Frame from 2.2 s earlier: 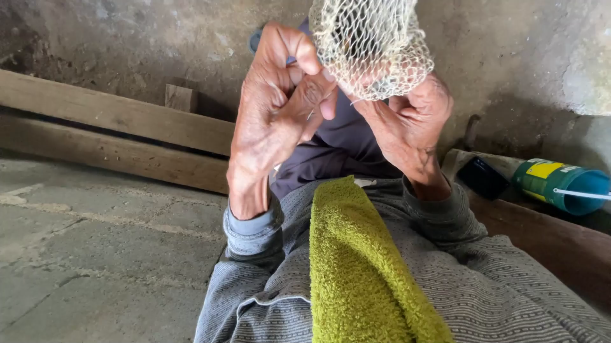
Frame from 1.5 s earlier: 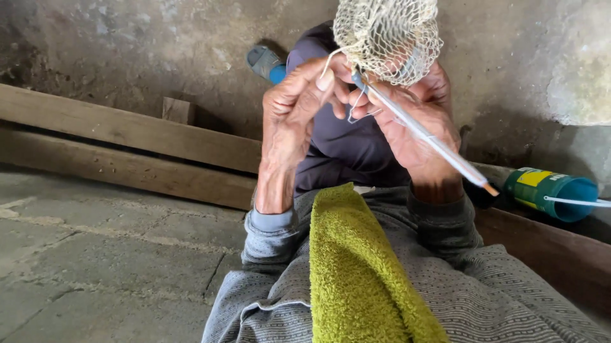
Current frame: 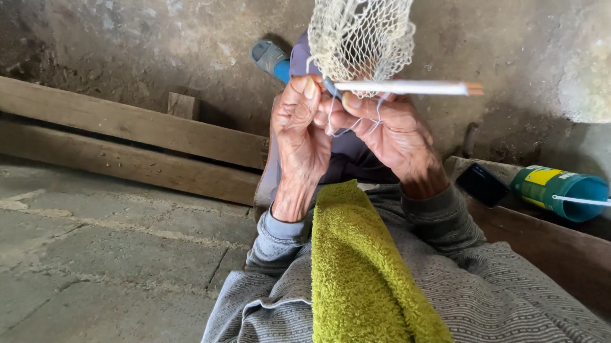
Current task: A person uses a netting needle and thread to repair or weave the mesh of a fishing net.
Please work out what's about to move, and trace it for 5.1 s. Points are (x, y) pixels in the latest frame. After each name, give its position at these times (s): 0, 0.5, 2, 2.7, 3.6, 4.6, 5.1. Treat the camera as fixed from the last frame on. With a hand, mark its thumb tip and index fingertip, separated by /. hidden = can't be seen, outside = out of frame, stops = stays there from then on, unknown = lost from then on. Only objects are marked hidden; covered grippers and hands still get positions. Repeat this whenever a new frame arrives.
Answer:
white mesh fishing net: (361, 43) (371, 42) (359, 46) (367, 53) (363, 61) (372, 53) (381, 50)
netting needle wound with white thread: (401, 87) (414, 95) (418, 68) (352, 48) (342, 56) (345, 56) (345, 73)
left hand: (311, 89)/(323, 85) (318, 95)/(329, 87) (316, 104)/(316, 100) (331, 112)/(332, 128) (325, 118)/(322, 133) (328, 128)/(327, 137) (324, 136)/(327, 135)
right hand: (348, 101)/(339, 98) (358, 107)/(342, 95) (351, 105)/(382, 110) (351, 97)/(378, 57) (345, 98)/(388, 62) (355, 87)/(387, 55) (357, 82)/(394, 44)

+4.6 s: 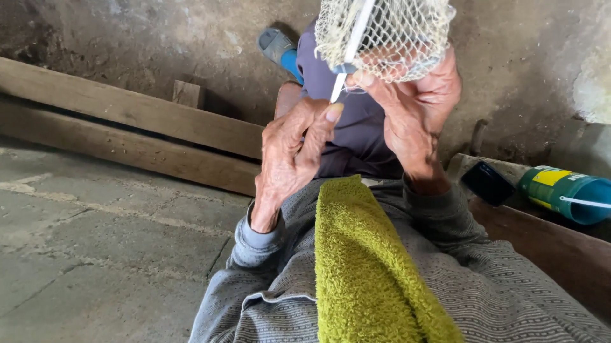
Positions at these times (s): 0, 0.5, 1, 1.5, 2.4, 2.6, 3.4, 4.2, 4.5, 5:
white mesh fishing net: (384, 38) (393, 36) (385, 34) (397, 32) (423, 22) stops
netting needle wound with white thread: (355, 40) (355, 59) (357, 45) (351, 74) (326, 71) (298, 64) (264, 90) (242, 98) (234, 103) (230, 95)
small gray oblong net weight: (344, 68) (350, 69) (347, 65) (357, 60) (382, 41) (384, 36) (393, 54) stops
left hand: (335, 116)/(333, 126) (330, 125)/(333, 124) (332, 104)/(337, 85) (335, 120)/(341, 105) (312, 99)/(308, 79) (285, 94)/(287, 83) (244, 86)/(256, 83) (221, 86)/(233, 80) (215, 89)/(224, 83) (208, 79)/(229, 79)
right hand: (364, 74)/(399, 40) (367, 69)/(408, 29) (357, 77)/(389, 42) (370, 63)/(396, 33) (408, 55)/(444, 64) (401, 54)/(449, 6) (418, 45)/(457, 7) stops

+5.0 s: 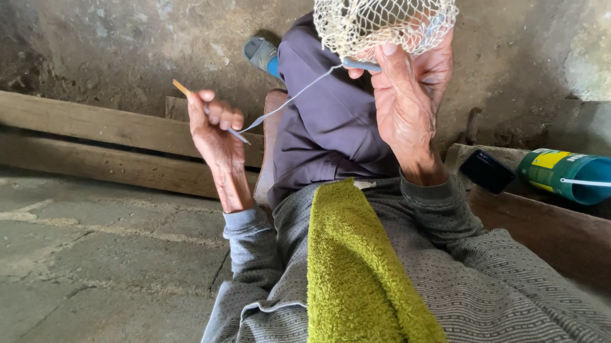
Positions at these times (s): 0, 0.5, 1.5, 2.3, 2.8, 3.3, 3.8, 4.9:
netting needle wound with white thread: (212, 112) (299, 50) (300, 67) (257, 34) (303, 83) (306, 80) (314, 79) (342, 74)
small gray oblong net weight: (361, 65) (354, 67) (362, 66) (366, 68) (365, 72) (364, 73) (365, 72) (365, 77)
left hand: (188, 99)/(209, 97) (335, 44)/(334, 50) (342, 43)/(339, 63) (263, 29)/(297, 29) (320, 82)/(318, 75) (335, 69)/(334, 58) (330, 70)/(328, 59) (343, 69)/(341, 56)
right hand: (384, 48)/(418, 9) (371, 53)/(399, 11) (379, 52)/(403, 11) (389, 54)/(438, 7) (395, 54)/(424, 20) (384, 54)/(405, 25) (387, 53)/(411, 21) (382, 60)/(393, 37)

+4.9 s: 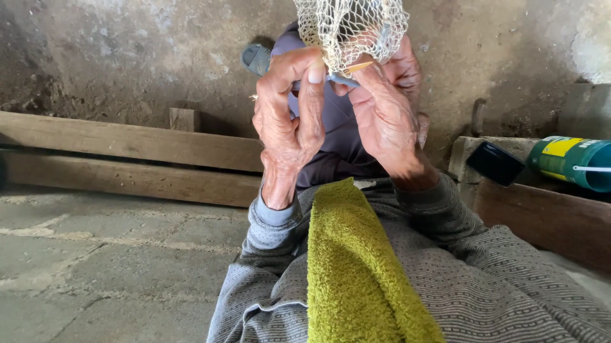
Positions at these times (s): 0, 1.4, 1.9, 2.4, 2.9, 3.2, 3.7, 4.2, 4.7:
white mesh fishing net: (351, 30) (365, 17) (369, 20) (353, 28) (351, 31) (353, 31) (353, 33) (343, 37) (333, 43)
netting needle wound with white thread: (315, 82) (213, 172) (226, 172) (295, 135) (230, 130) (208, 114) (221, 110) (238, 141) (309, 149)
small gray oblong net weight: (344, 81) (342, 51) (349, 60) (329, 62) (327, 68) (328, 66) (322, 74) (322, 74) (315, 79)
left hand: (316, 76)/(312, 64) (194, 138)/(206, 135) (193, 139)/(205, 136) (339, 126)/(341, 104) (290, 98)/(301, 90) (265, 77)/(281, 71) (270, 78)/(280, 73) (288, 119)/(294, 117) (353, 134)/(364, 120)
right hand: (359, 64)/(368, 40) (352, 43)/outside (379, 40)/outside (363, 37)/outside (360, 44)/outside (359, 47)/(388, 1) (356, 49)/(384, 0) (357, 47)/(380, 2) (351, 50)/(355, 20)

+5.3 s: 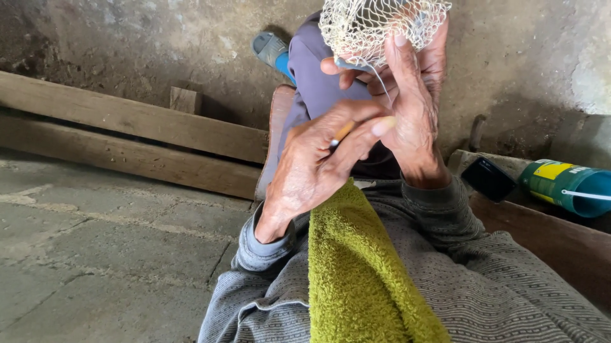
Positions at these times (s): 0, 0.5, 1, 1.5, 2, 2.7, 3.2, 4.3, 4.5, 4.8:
white mesh fishing net: (382, 29) (372, 24) (369, 25) (367, 31) (368, 33) (365, 32) (367, 33) (369, 36) (370, 37) (365, 35)
netting needle wound with white thread: (334, 143) (272, 133) (310, 120) (341, 142) (347, 135) (356, 127) (357, 124) (366, 119) (367, 118) (361, 112)
small gray oblong net weight: (355, 65) (343, 56) (339, 58) (327, 58) (325, 59) (324, 56) (324, 56) (324, 56) (323, 55) hidden
left hand: (382, 134)/(391, 108) (237, 103)/(295, 100) (302, 101)/(324, 87) (333, 108)/(344, 112) (332, 96)/(343, 95) (341, 103)/(353, 93) (339, 94)/(353, 89) (343, 92)/(357, 86) (341, 88)/(355, 86) (336, 89)/(344, 80)
right hand: (398, 39)/(406, 9) (381, 39)/(392, 15) (379, 49)/(391, 18) (371, 67)/(409, 17) (373, 67)/(412, 20) (368, 64)/(415, 21) (378, 67)/(418, 28) (385, 60)/(324, 53) (381, 62)/(315, 64) (371, 67)/(377, 36)

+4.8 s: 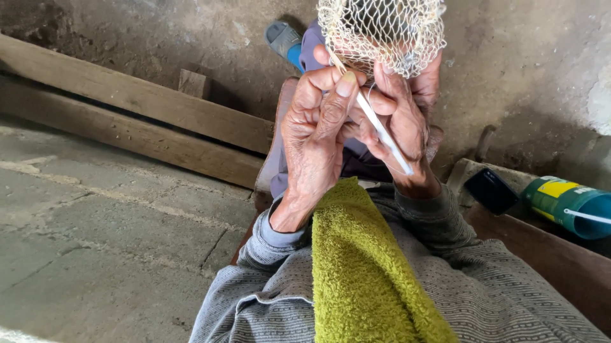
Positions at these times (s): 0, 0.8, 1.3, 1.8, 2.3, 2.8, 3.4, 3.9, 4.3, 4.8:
white mesh fishing net: (382, 34) outside outside outside outside outside outside outside outside (381, 10)
netting needle wound with white thread: (370, 114) (351, 61) (223, 8) (105, 98) (37, 139) (23, 161) (32, 173) (51, 155) (157, 101) (286, 71)
small gray oblong net weight: hidden hidden (357, 33) (348, 36) (346, 38) (340, 35) (340, 46) (342, 46) (340, 48) (347, 61)
left hand: (347, 88)/(357, 80) (304, 36)/(305, 20) (136, 1)/outside (41, 103)/(30, 70) outside/(4, 123) outside outside (5, 152)/(27, 135) (139, 91)/(154, 79) (330, 85)/(307, 29)
right hand: (385, 68)/(394, 37) (376, 44)/(382, 25) (395, 26)/outside (398, 9)/outside (389, 2)/outside (385, 4)/outside (360, 37)/(397, 31) (365, 29)/outside (365, 30)/(400, 8) (369, 36)/outside

